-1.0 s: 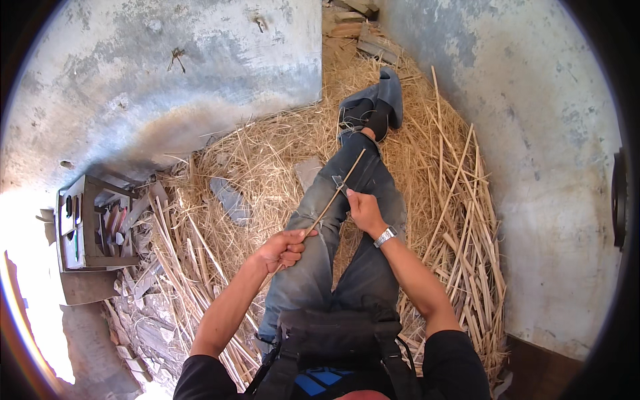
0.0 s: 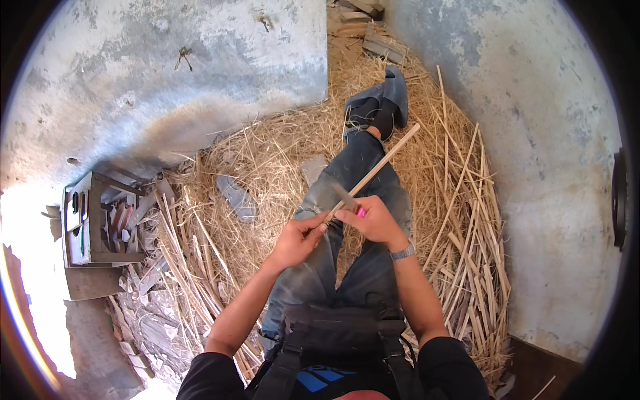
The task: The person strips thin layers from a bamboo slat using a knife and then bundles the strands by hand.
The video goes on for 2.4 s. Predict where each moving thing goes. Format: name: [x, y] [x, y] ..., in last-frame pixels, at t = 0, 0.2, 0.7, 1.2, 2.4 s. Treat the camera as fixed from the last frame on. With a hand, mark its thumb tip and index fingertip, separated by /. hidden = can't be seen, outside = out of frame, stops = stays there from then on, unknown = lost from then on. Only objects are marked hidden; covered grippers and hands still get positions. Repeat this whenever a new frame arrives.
thin bamboo slat: [368, 177] [355, 168] [351, 150] [347, 143] [340, 160]
knife with pink handle: [354, 206] [344, 225] [367, 199] [335, 221] [370, 216]
left hand: [323, 226]/[328, 213] [314, 214]/[316, 203] [313, 208]/[313, 194] [314, 209]/[312, 193] [305, 217]/[321, 215]
right hand: [344, 207]/[341, 216] [331, 229]/[336, 230] [351, 202]/[358, 194] [328, 222]/[335, 223] [344, 238]/[346, 232]

